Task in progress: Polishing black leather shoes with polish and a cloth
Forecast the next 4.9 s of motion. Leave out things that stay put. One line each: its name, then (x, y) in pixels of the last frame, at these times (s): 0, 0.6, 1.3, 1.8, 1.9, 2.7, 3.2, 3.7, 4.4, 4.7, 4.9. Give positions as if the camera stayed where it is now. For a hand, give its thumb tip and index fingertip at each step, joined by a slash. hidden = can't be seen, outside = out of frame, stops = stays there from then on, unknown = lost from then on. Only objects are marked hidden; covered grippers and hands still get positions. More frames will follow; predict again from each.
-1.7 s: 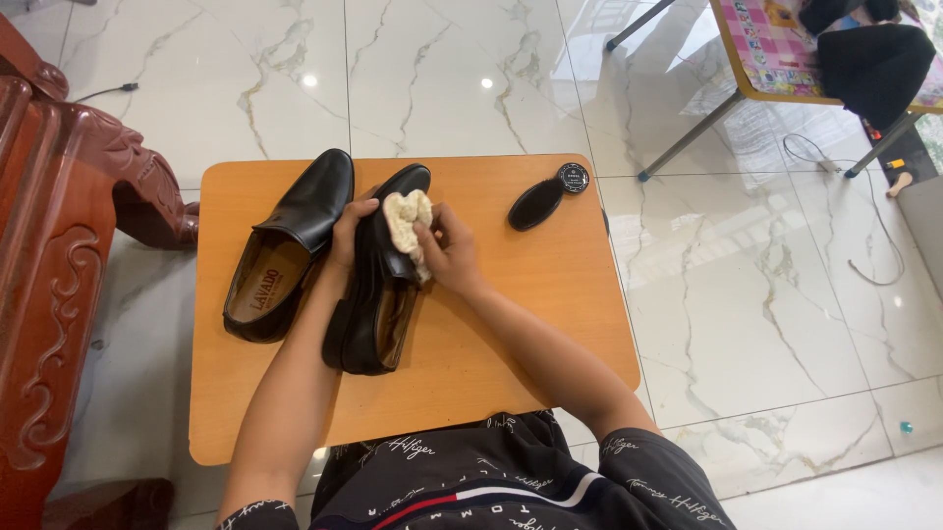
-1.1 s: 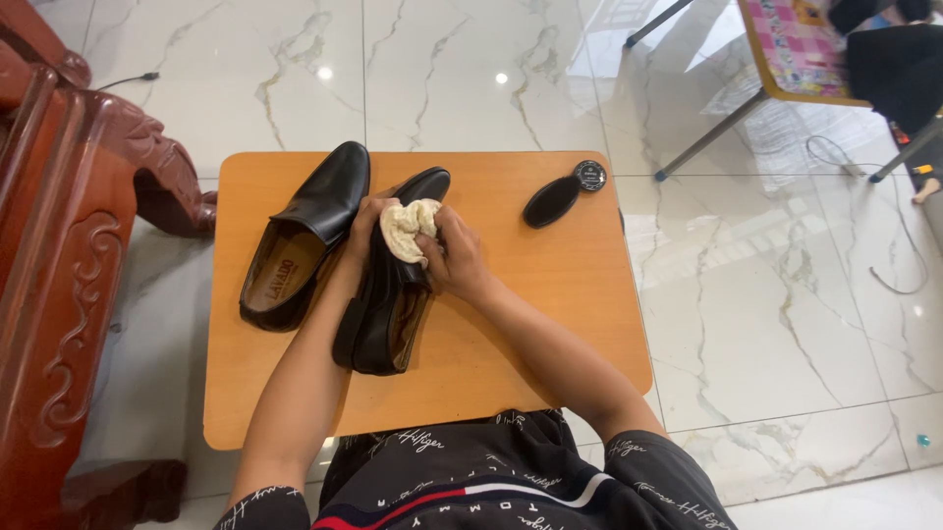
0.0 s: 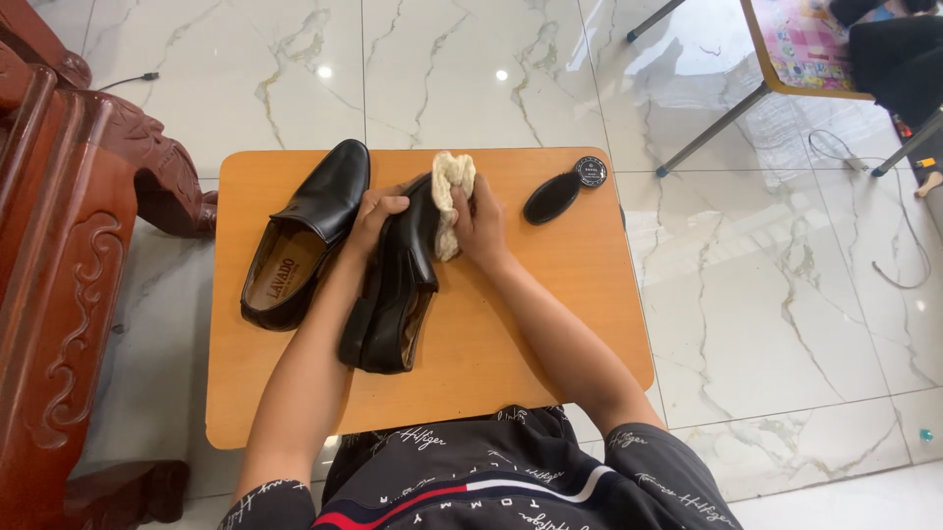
cream polishing cloth: (451, 191) (448, 195) (431, 203) (411, 229) (437, 205) (424, 215) (439, 201) (422, 221) (428, 205) (423, 216) (419, 221)
right hand: (452, 192)/(460, 195) (449, 195)/(452, 188) (434, 203)/(442, 194) (413, 231)/(429, 222) (438, 201)/(451, 207) (424, 227)/(436, 212) (430, 207)/(451, 207) (417, 229)/(434, 219) (425, 215)/(445, 209) (419, 224)/(439, 221) (417, 229)/(433, 221)

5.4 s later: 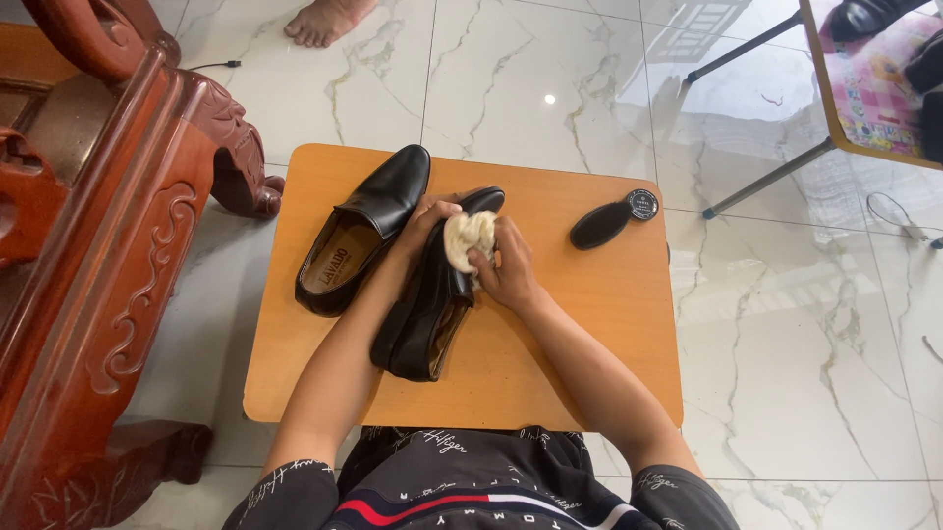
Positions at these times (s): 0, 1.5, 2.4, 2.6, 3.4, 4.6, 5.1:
black leather loafer: (432, 289) (432, 288) (432, 289) (433, 288) (435, 285) (443, 273) (447, 284)
cream polishing cloth: (469, 238) (487, 217) (486, 220) (487, 219) (491, 213) (478, 218) (460, 231)
left hand: (460, 208)/(476, 207) (461, 206)/(483, 194) (462, 202)/(473, 209) (463, 202)/(473, 207) (466, 200)/(474, 208) (455, 206)/(478, 200) (467, 249)/(485, 200)
right hand: (469, 246)/(478, 237) (481, 221)/(497, 222) (482, 225)/(494, 223) (485, 224)/(496, 221) (486, 219)/(502, 217) (479, 225)/(489, 225) (457, 231)/(474, 219)

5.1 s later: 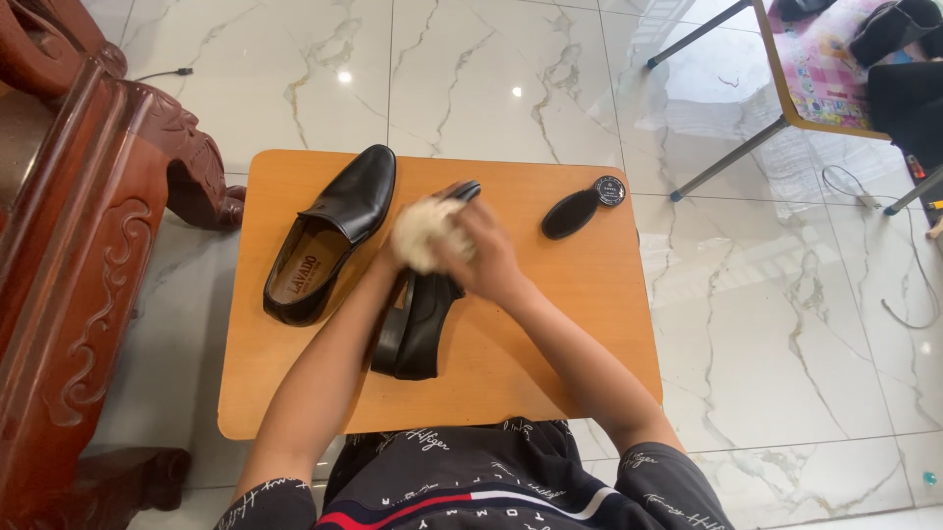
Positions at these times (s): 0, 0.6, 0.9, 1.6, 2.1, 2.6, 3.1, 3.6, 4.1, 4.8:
black leather loafer: (423, 287) (426, 288) (442, 283) (450, 278) (424, 272) (437, 276) (417, 248) (447, 250) (465, 262) (465, 262)
cream polishing cloth: (429, 233) (411, 289) (421, 283) (448, 304) (490, 224) (487, 208) (452, 236) (478, 221) (503, 208) (500, 209)
left hand: (441, 250)/(455, 200) (449, 233)/(461, 186) (454, 226)/(456, 185) (454, 221)/(454, 183) (407, 212)/(427, 167) (456, 242)/(461, 194) (413, 219)/(432, 182) (442, 207)/(446, 178) (662, 520)/(638, 519) (413, 452)/(431, 434)
right hand: (425, 234)/(442, 220) (428, 292)/(432, 281) (427, 291)/(442, 275) (452, 323)/(468, 309) (492, 220)/(513, 233) (488, 213)/(497, 217) (453, 242)/(472, 239) (470, 225)/(485, 210) (499, 212)/(517, 202) (498, 212)/(516, 201)

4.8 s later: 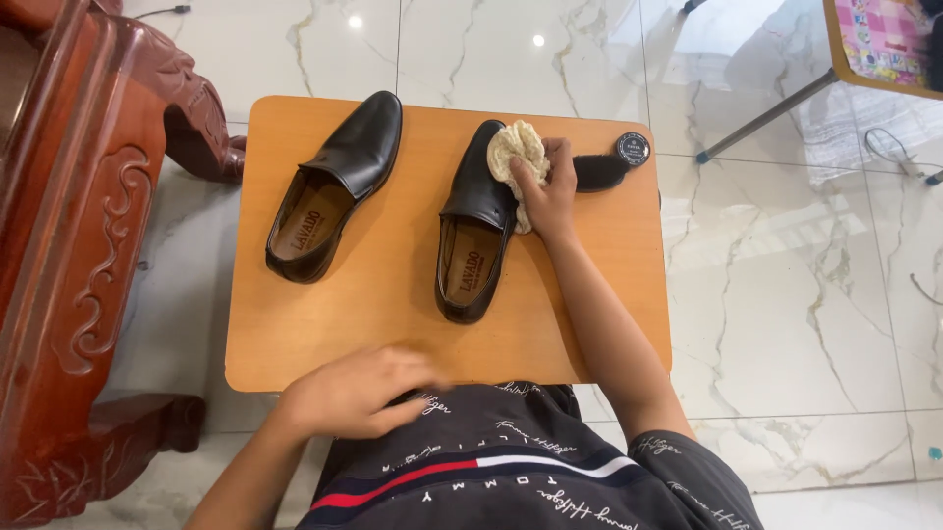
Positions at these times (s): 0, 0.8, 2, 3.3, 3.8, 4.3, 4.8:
black leather loafer: (476, 221) (476, 221) (476, 221) (463, 171) (461, 177) stops
cream polishing cloth: (517, 159) (521, 153) (514, 154) (494, 176) (478, 189) (462, 221) (451, 242)
left hand: (419, 406)/(438, 389) (367, 403)/(361, 403) (415, 368)/(424, 353) (437, 170)/(466, 130) (440, 167)/(471, 132) (433, 172)/(465, 129) (432, 178)/(468, 130)
right hand: (515, 162)/(535, 150) (519, 148)/(536, 129) (519, 156)/(532, 148) (496, 178)/(511, 186) (482, 190)/(497, 193) (468, 221)/(484, 214) (447, 243)/(469, 230)

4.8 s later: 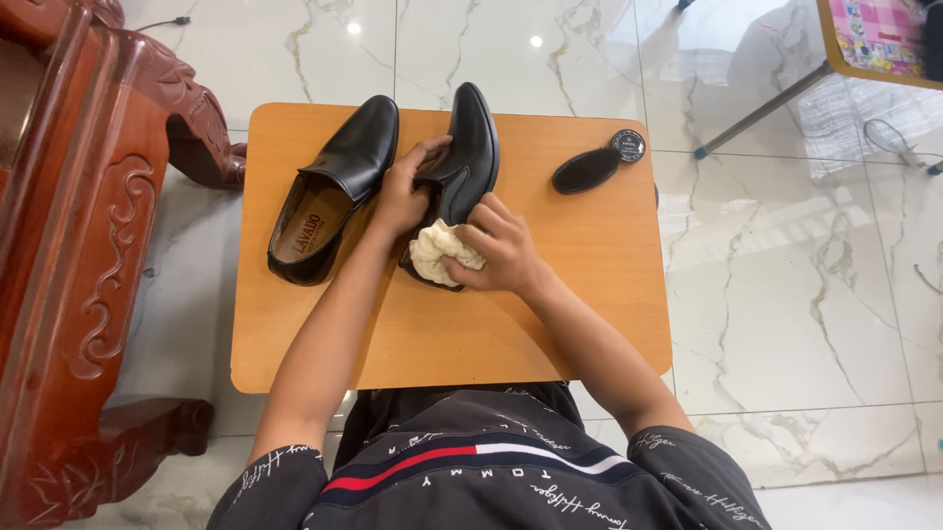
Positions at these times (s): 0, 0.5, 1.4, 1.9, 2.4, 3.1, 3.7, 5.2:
black leather loafer: (458, 185) (455, 188) (454, 226) (459, 224) (463, 221) (450, 253) stops
cream polishing cloth: (443, 252) (463, 214) (501, 178) (519, 166) (511, 179) (505, 162) (474, 188) (498, 171)
left hand: (424, 185)/(458, 136) (431, 185)/(465, 142) (428, 204)/(471, 180) (433, 204)/(473, 178) (419, 178)/(447, 133) (457, 191)/(474, 152) (442, 176)/(464, 159) (452, 174)/(468, 159)
right hand: (439, 253)/(462, 239) (463, 214)/(484, 199) (498, 175)/(521, 168) (515, 161)/(538, 169) (500, 180)/(522, 179) (510, 161)/(512, 157) (474, 185)/(491, 177) (498, 167)/(505, 161)

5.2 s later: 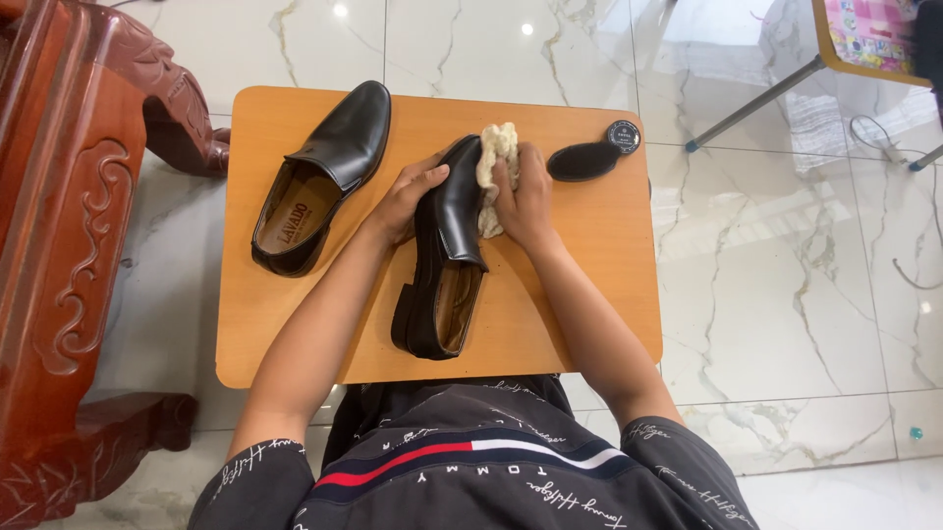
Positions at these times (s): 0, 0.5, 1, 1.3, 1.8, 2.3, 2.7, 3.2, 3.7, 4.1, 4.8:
black leather loafer: (445, 249) (441, 249) (445, 254) (428, 274) (424, 281) (460, 269) (483, 309) (475, 304) (483, 299) (473, 274) (458, 261)
cream polishing cloth: (497, 165) (486, 169) (489, 153) (470, 182) (471, 190) (466, 181) (487, 220) (469, 221) (478, 288) (469, 286) (455, 285)
left hand: (450, 167)/(466, 152) (438, 164)/(459, 157) (451, 204)/(465, 169) (453, 221)/(464, 193) (440, 239)/(470, 194) (465, 227)/(468, 208) (474, 235)/(462, 242) (460, 213)/(452, 213) (444, 293)/(432, 329) (410, 271)/(429, 248) (449, 349)/(449, 322)
right hand: (497, 161)/(504, 156) (483, 180)/(490, 150) (493, 170)/(495, 140) (477, 184)/(473, 159) (468, 189)/(478, 168) (458, 198)/(456, 159) (487, 237)/(483, 203) (498, 241)/(500, 193) (527, 305)/(512, 273) (541, 304)/(534, 243) (517, 295)/(512, 255)

